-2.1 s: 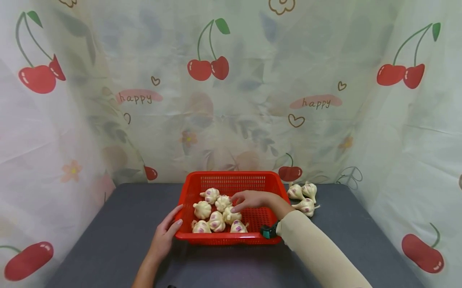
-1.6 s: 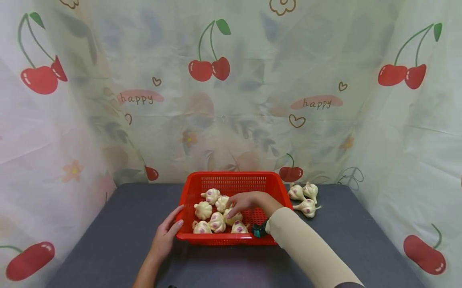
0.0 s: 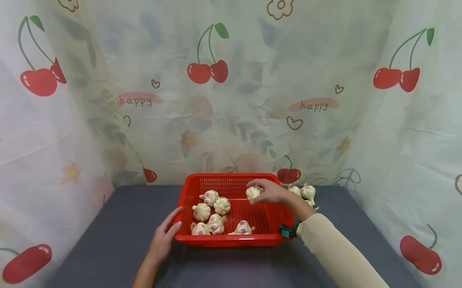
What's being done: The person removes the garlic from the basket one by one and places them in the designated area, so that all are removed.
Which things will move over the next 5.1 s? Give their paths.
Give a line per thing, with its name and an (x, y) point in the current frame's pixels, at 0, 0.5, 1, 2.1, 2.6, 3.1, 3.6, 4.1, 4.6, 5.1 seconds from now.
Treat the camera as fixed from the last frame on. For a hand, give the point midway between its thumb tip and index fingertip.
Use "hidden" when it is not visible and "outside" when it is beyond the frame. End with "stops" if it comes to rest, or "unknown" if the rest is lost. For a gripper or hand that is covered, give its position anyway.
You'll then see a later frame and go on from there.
white garlic bulb: (254, 193) (264, 187) (279, 184) (313, 188) (325, 195) (328, 205) (326, 207) stops
right hand: (247, 193) (258, 187) (274, 178) (310, 182) (321, 190) (322, 200) (321, 203) (322, 202) (321, 193) (306, 181)

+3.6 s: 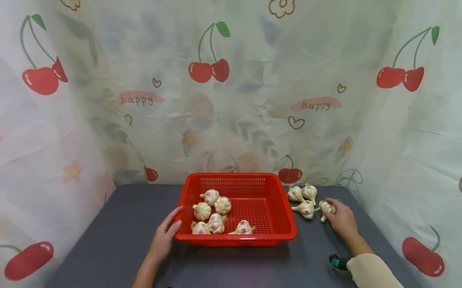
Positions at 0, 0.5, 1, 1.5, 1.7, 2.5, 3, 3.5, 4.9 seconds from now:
right hand: (322, 203) (323, 203) (323, 193) (308, 181) (299, 181) (264, 189) (249, 202) (238, 213) (243, 228)

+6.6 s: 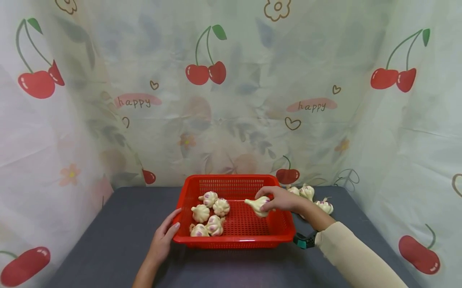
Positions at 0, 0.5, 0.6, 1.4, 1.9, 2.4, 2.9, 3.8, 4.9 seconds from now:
purple-streaked garlic bulb: (261, 206) (274, 195) (278, 194) (305, 194) (325, 189) (340, 190) (344, 201) (344, 205) (330, 195)
right hand: (257, 202) (271, 190) (274, 189) (302, 189) (321, 182) (334, 185) (339, 196) (343, 200) (331, 194)

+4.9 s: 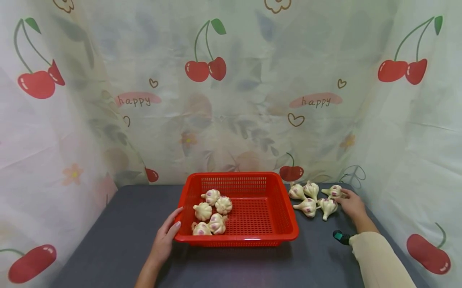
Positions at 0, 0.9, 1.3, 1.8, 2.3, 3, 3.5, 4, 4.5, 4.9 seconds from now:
white garlic bulb with stem: (224, 206) (224, 206) (224, 206) (224, 206) (224, 206) (224, 206) (224, 206) (224, 206) (225, 209) (231, 213)
right hand: (336, 192) (332, 180) (320, 172) (303, 170) (283, 172) (257, 178) (239, 184) (223, 194) (219, 202) (225, 206)

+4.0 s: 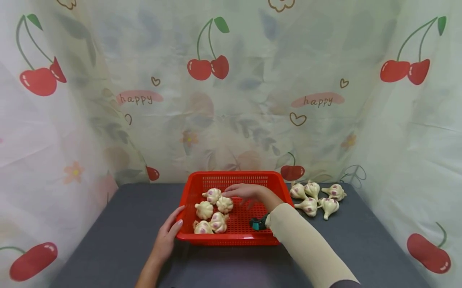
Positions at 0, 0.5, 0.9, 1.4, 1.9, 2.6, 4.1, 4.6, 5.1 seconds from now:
white garlic bulb with stem: (224, 205) (226, 208) (233, 212) (240, 214) (244, 213) (247, 208) (288, 195) (308, 193) (325, 202)
right hand: (224, 193) (220, 201) (226, 205) (236, 209) (239, 209) (243, 205) (285, 190) (306, 190) (322, 197)

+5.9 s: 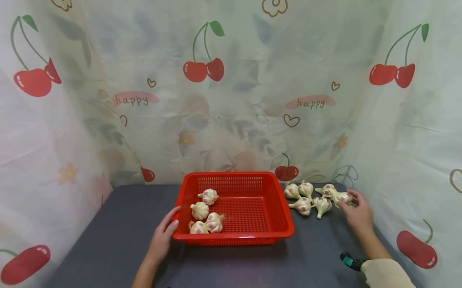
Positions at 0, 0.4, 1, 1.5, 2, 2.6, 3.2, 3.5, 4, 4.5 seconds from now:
white garlic bulb with stem: (343, 199) (349, 207) stops
right hand: (339, 194) (344, 201) (341, 203) (343, 203) (344, 196) (329, 180) (300, 170) (287, 170) (265, 172) (246, 182)

